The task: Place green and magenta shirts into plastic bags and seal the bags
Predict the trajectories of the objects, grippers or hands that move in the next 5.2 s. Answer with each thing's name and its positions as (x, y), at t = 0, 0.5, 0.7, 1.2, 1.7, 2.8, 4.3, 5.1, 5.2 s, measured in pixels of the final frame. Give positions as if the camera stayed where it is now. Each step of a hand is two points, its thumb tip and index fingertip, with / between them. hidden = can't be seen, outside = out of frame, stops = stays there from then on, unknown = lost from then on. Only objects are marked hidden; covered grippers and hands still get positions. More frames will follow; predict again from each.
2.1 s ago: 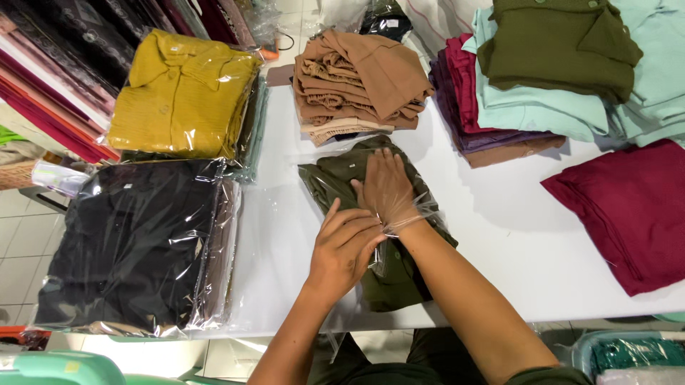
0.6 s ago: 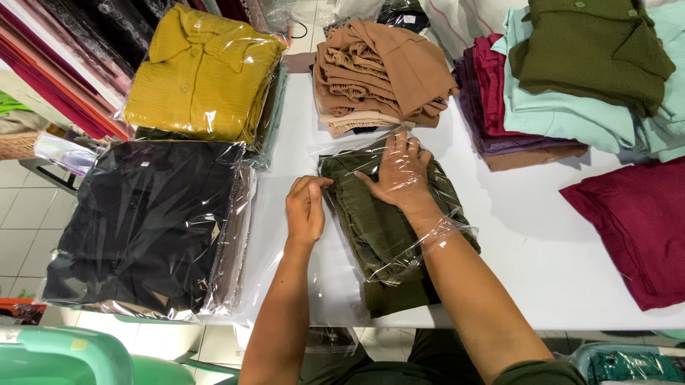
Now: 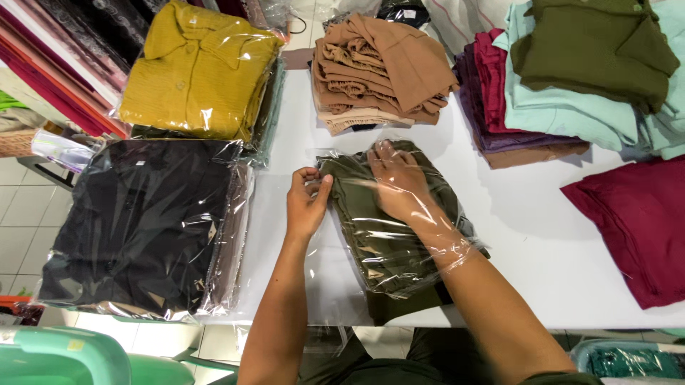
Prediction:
left hand: (327, 177)/(315, 173) (327, 177)/(316, 173) (323, 174)/(318, 174) (334, 149)/(329, 155) (326, 150)/(324, 162) (365, 128)/(360, 129) (365, 112)/(359, 124) (360, 132)/(349, 139) (362, 134)/(350, 139)
right hand: (378, 180)/(366, 154) (371, 175)/(367, 159) (365, 183)/(365, 165) (362, 197)/(361, 163) (357, 205)/(357, 182) (365, 219)/(402, 178) (369, 217)/(407, 171) (371, 221)/(391, 181) (372, 221)/(391, 181)

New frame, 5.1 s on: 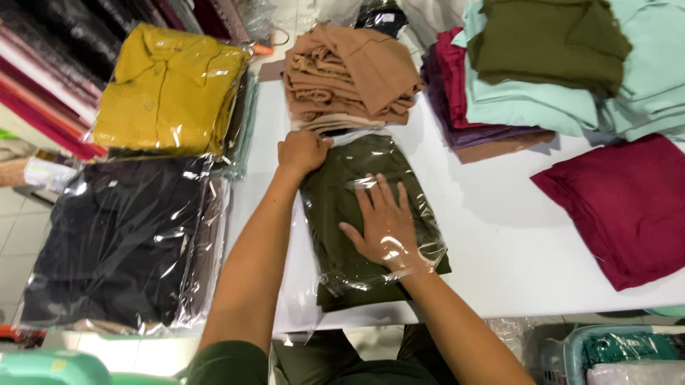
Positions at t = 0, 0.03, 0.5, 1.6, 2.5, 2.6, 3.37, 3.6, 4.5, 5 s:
clear plastic bag: (370, 214) (371, 213) (367, 215) (368, 213) (369, 213) (367, 214) (369, 216) (369, 215) (364, 201) (367, 200)
left hand: (329, 140)/(320, 148) (331, 142)/(321, 148) (331, 138)/(329, 140) (327, 140)/(323, 152) (338, 144)/(339, 141) (333, 147)/(330, 139) (333, 157)/(331, 161) (330, 133)/(332, 137) (363, 245)/(367, 239) (298, 205)/(299, 201)
right hand: (341, 226)/(358, 186) (342, 226)/(359, 186) (341, 226)/(359, 188) (342, 223)/(358, 186) (342, 226)/(362, 179) (342, 226)/(362, 180) (342, 222)/(363, 178) (343, 223)/(375, 176) (333, 171)/(333, 147) (319, 175)/(338, 151)

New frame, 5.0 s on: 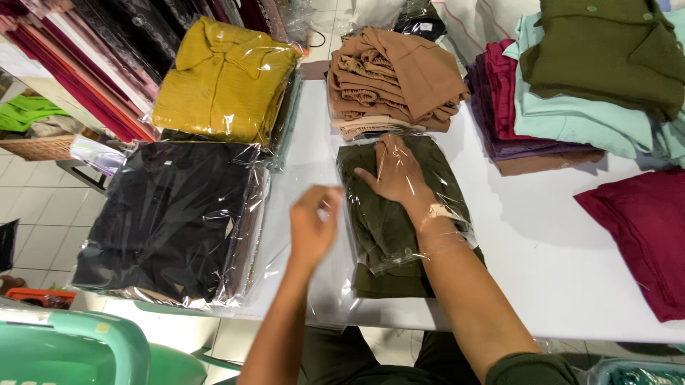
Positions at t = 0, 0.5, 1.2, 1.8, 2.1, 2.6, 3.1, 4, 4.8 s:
left hand: (343, 197)/(342, 194) (325, 162)/(335, 174) (328, 163)/(339, 172) (331, 162)/(341, 172) (332, 161)/(342, 171) (334, 162)/(341, 170) (334, 161)/(343, 171) (344, 157)/(339, 168) (352, 160)/(345, 167)
right hand: (358, 173)/(377, 151) (350, 174)/(367, 152) (359, 176)/(370, 141) (352, 183)/(370, 138) (353, 183)/(363, 143) (346, 181)/(362, 152) (350, 169)/(376, 148) (351, 184)/(372, 153) (360, 198)/(367, 166)

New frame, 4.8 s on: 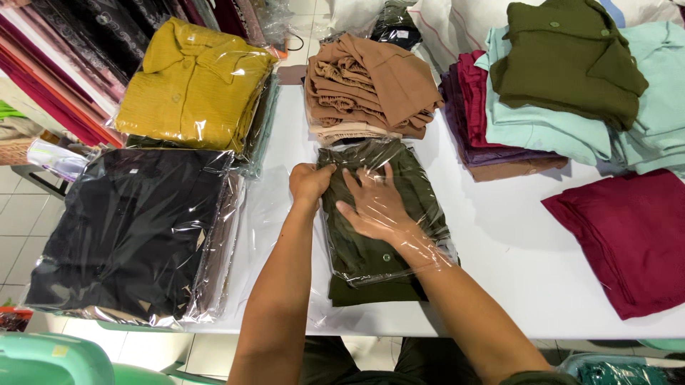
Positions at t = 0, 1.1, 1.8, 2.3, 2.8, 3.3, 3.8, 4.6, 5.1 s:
folded olive green shirt: (385, 222) (383, 218) (380, 218) (383, 218) (393, 217) (399, 215) (398, 217) (396, 221) (392, 220)
clear plastic bag: (384, 211) (382, 209) (380, 211) (382, 210) (395, 207) (402, 198) (402, 201) (392, 207) (388, 209)
left hand: (332, 168)/(325, 175) (323, 195)/(304, 190) (322, 201)/(321, 227) (338, 192)/(317, 207) (380, 264)/(380, 260) (392, 253)/(393, 253) (395, 250)/(398, 249) (328, 189)/(329, 196) (321, 173)/(328, 186)
right hand: (340, 207)/(346, 175) (353, 242)/(356, 209) (329, 299)/(326, 243) (377, 264)/(404, 215) (427, 246)/(427, 199) (388, 206)/(425, 165) (391, 176)/(407, 155) (375, 193)/(412, 155) (355, 216)/(351, 186)

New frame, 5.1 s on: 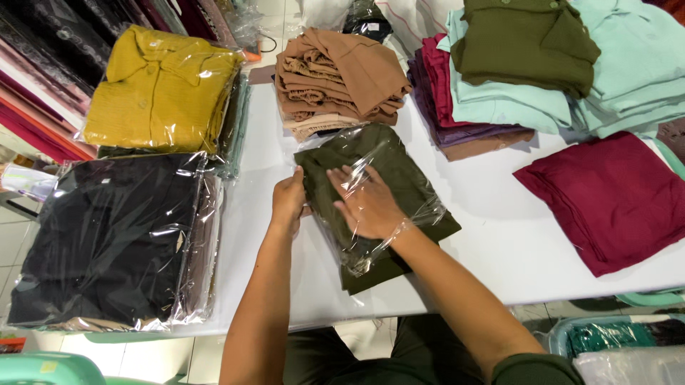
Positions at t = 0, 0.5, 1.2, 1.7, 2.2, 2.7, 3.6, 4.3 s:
folded olive green shirt: (372, 205) (369, 207) (362, 201) (363, 198) (363, 200) (366, 198) (394, 204) (404, 193)
clear plastic bag: (369, 196) (366, 199) (361, 195) (362, 195) (362, 196) (364, 190) (395, 195) (403, 187)
left hand: (300, 167)/(309, 179) (314, 161)/(311, 174) (290, 170)/(292, 173) (312, 210)/(309, 214) (297, 212)/(298, 214) (256, 222)/(262, 228) (348, 196)/(343, 202) (374, 242)/(350, 205)
right hand: (337, 205)/(330, 176) (334, 230)/(328, 189) (361, 234)/(368, 198) (351, 268)/(338, 239) (367, 288)/(361, 266) (313, 197)/(321, 198) (441, 176)/(436, 179) (453, 199)/(474, 193)

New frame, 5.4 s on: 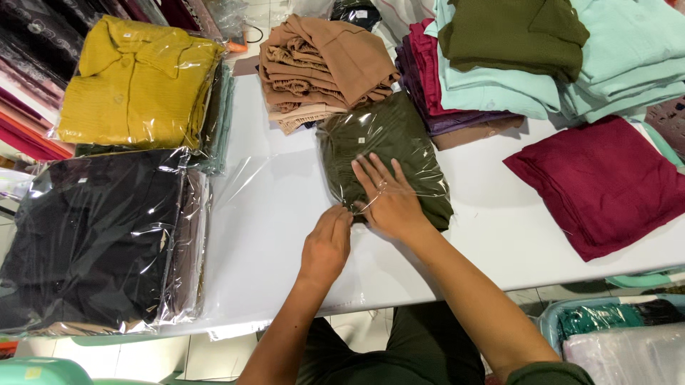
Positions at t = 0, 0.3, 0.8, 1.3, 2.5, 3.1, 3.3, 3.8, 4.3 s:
folded olive green shirt: (387, 168) (390, 168) (388, 171) (365, 177) (362, 185) (365, 185) (366, 187) (370, 181) (377, 172)
clear plastic bag: (385, 166) (389, 165) (387, 168) (365, 178) (362, 186) (365, 186) (366, 188) (372, 185) (378, 176)
left hand: (353, 218)/(350, 212) (359, 223)/(361, 214) (349, 225)/(356, 212) (313, 239)/(318, 224) (407, 249)/(411, 242) (416, 228)/(418, 216) (416, 231)/(419, 211) (411, 213)/(422, 188) (412, 216)/(423, 197)
right hand: (361, 207)/(355, 166) (370, 226)/(365, 180) (371, 233)/(362, 186) (357, 226)/(342, 189) (441, 247)/(432, 211) (440, 214)/(436, 208) (445, 215)/(440, 210) (456, 219)/(452, 212) (460, 215)/(454, 209)

